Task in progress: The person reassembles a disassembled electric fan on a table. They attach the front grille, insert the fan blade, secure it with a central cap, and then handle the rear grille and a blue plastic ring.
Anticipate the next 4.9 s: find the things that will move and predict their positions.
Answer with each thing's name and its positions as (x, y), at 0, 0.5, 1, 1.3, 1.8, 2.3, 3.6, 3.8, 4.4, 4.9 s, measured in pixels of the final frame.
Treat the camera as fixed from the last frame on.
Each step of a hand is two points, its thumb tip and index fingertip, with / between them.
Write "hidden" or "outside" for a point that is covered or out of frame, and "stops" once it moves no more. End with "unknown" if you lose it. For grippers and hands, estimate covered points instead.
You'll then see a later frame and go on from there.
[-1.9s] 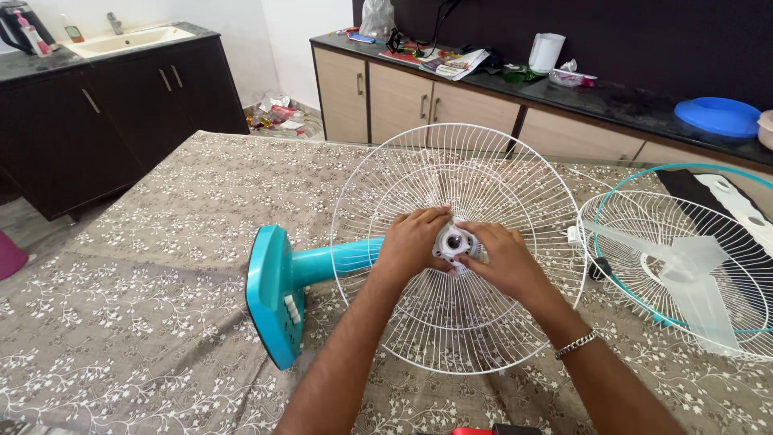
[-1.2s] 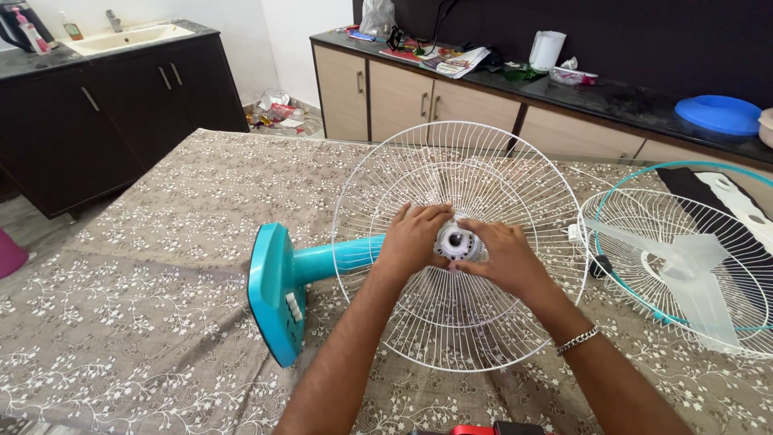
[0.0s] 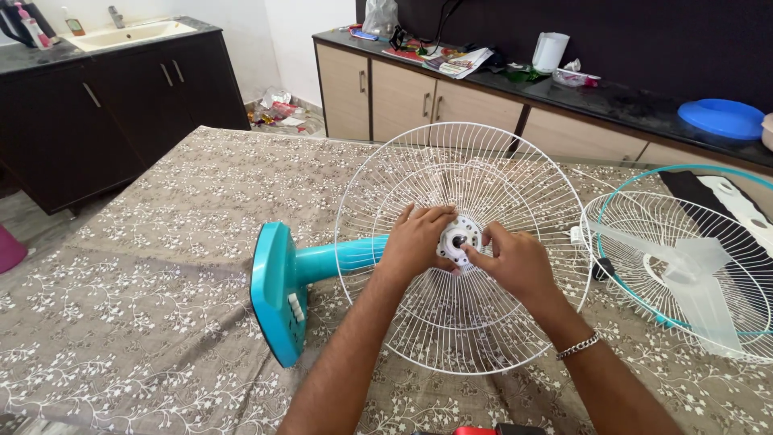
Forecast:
right hand: (466, 255)/(487, 249) (463, 255)/(479, 234) (456, 267)/(454, 230) (449, 247)/(471, 237) (468, 265)/(459, 240) (456, 260)/(454, 228) (452, 266)/(481, 254) (455, 268)/(459, 229) (446, 252)/(478, 245) (470, 263)/(457, 236)

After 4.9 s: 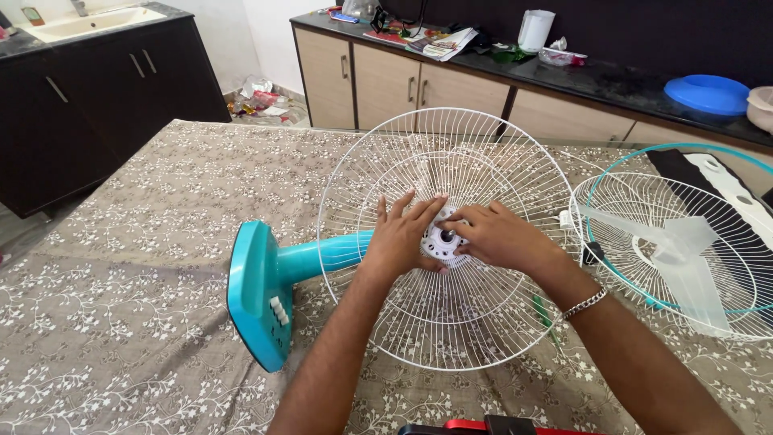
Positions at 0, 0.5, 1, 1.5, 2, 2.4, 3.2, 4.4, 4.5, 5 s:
right hand: (456, 256)/(441, 228) (433, 246)/(458, 230) (457, 262)/(441, 233) (430, 248)/(452, 227) (455, 259)/(438, 228) (428, 250)/(452, 231) (449, 257)/(459, 221) (450, 260)/(434, 228) (460, 257)/(437, 230) (439, 253)/(454, 219)

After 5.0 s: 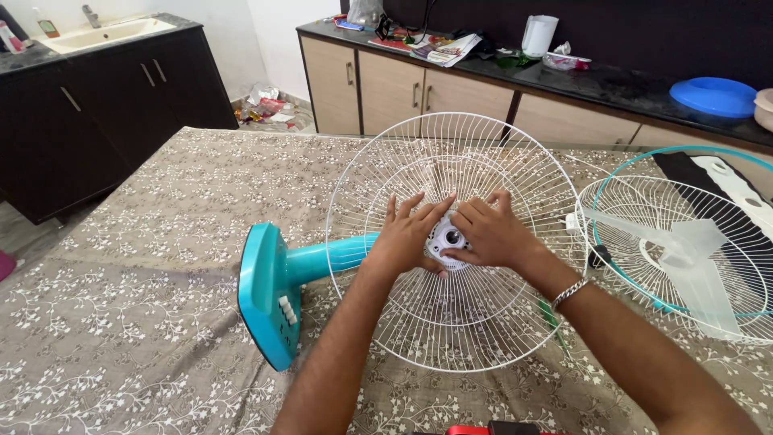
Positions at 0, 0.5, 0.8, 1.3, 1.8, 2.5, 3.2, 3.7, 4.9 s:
left hand: (441, 285)/(452, 195) (443, 286)/(453, 195) (443, 285)/(453, 195) (444, 286)/(454, 194) (442, 286)/(452, 195) (443, 285)/(452, 192) (441, 283)/(452, 195) (442, 281)/(453, 194) (344, 222)/(332, 218)
right hand: (445, 255)/(460, 221) (457, 258)/(461, 221) (449, 255)/(468, 227) (444, 257)/(466, 230) (474, 247)/(448, 222) (461, 255)/(463, 225) (445, 252)/(473, 237) (441, 251)/(472, 239) (559, 245)/(557, 239)

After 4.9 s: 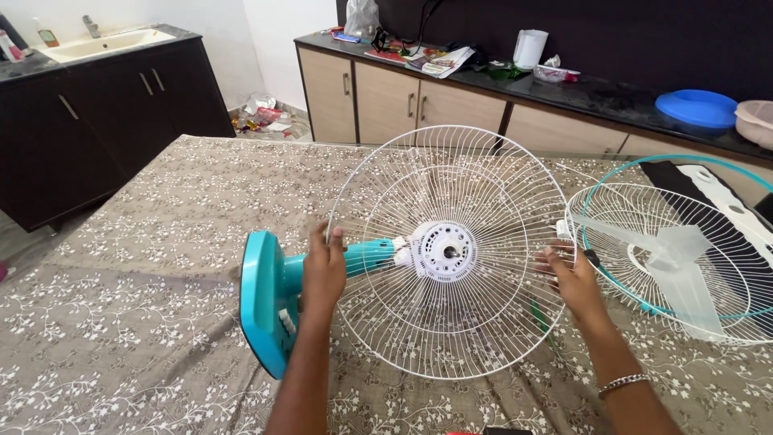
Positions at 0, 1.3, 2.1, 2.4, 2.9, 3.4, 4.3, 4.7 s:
translucent three-blade fan propeller: (672, 254) (673, 252) (488, 257) (458, 256) (452, 251) (447, 246) stops
black blade cap: (591, 259) (591, 259) (591, 259) (591, 259) (589, 259) (589, 260) (526, 215) (450, 249)
teal table fan body: (302, 272) (307, 252) stops
left hand: (338, 230)/(327, 226) (380, 222)/(365, 206) (402, 226)/(401, 206) (451, 249)/(444, 246) (447, 243)/(441, 244) (439, 240)/(406, 218) (454, 265)/(440, 227) (446, 271)/(448, 228)
right hand: (549, 250)/(548, 245) (661, 271)/(704, 276) (543, 260)/(544, 246) (502, 264)/(507, 250) (542, 232)/(541, 225) (597, 268)/(589, 248) (529, 238)/(536, 208) (455, 265)/(450, 240)

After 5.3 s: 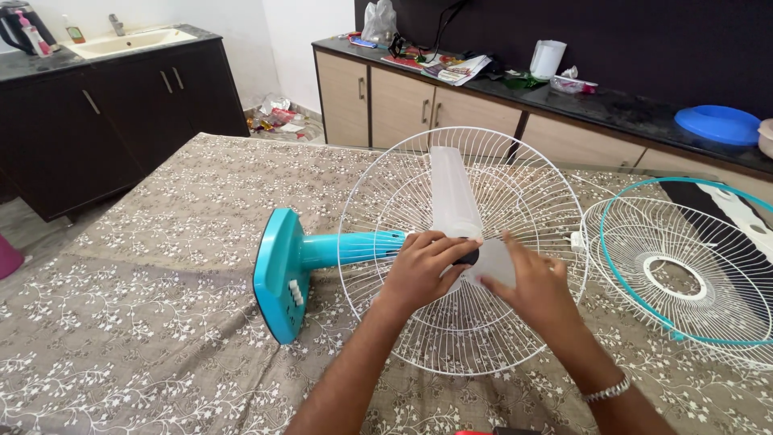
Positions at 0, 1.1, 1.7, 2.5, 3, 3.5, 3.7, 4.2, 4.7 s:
left hand: (465, 268)/(475, 244) (466, 270)/(468, 244) (499, 246)/(487, 230) (472, 267)/(446, 248) (488, 264)/(477, 255) (466, 271)/(454, 249) (475, 264)/(449, 240) (490, 258)/(475, 233) (461, 270)/(461, 245)
right hand: (479, 278)/(507, 234) (492, 295)/(498, 276) (495, 261)/(510, 236) (481, 379)/(459, 328) (499, 256)/(515, 222) (476, 315)/(489, 296) (472, 282)/(505, 221) (478, 344)/(473, 301) (488, 266)/(508, 232)

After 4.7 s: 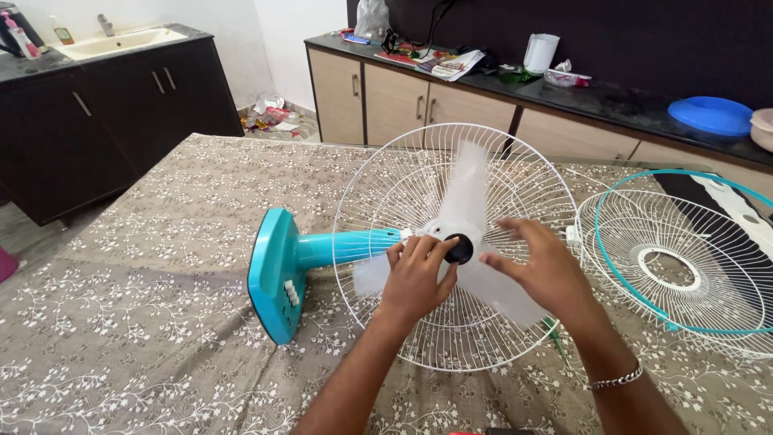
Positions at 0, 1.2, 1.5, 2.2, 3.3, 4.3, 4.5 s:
left hand: (454, 266)/(454, 240) (466, 264)/(455, 244) (461, 268)/(466, 239) (480, 260)/(445, 249) (461, 266)/(466, 238) (454, 267)/(469, 238) (456, 267)/(472, 244)
right hand: (481, 261)/(500, 227) (485, 405)/(461, 358) (493, 262)/(509, 247) (422, 294)/(420, 286) (491, 276)/(509, 251) (498, 252)/(508, 225) (496, 285)/(493, 274)

